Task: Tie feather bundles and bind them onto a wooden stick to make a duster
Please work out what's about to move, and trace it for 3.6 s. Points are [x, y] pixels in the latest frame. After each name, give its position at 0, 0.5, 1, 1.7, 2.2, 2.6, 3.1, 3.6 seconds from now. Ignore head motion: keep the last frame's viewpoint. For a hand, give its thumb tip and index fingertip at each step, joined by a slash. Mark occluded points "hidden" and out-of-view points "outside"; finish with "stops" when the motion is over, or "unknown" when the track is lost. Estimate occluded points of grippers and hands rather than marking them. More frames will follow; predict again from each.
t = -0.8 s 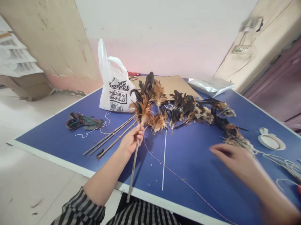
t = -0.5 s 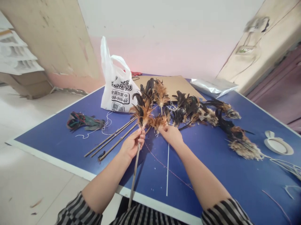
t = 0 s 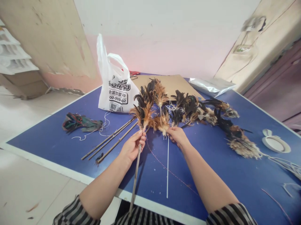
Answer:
wooden stick with feather head: [142, 134] [144, 135] [147, 138] [150, 138] [149, 137] [145, 135] [150, 137] [157, 140]
small brown feather bundle: [162, 124] [165, 125] [157, 122] [161, 122] [161, 119] [157, 119] [165, 121] [182, 131]
thin pink string: [171, 172] [171, 172] [171, 172] [171, 172] [171, 172] [172, 173] [183, 193] [193, 202]
left hand: [142, 133]/[144, 130] [145, 135]/[145, 132] [149, 136]/[149, 132] [151, 137]/[153, 134] [150, 137]/[150, 135] [146, 134]/[146, 134] [149, 145]/[152, 137] [153, 150]/[160, 139]
right hand: [166, 130]/[168, 133] [169, 132]/[172, 128] [155, 135]/[157, 131] [155, 135]/[154, 132] [161, 130]/[163, 125] [154, 142]/[150, 145] [155, 150]/[151, 153] [159, 149]/[156, 155]

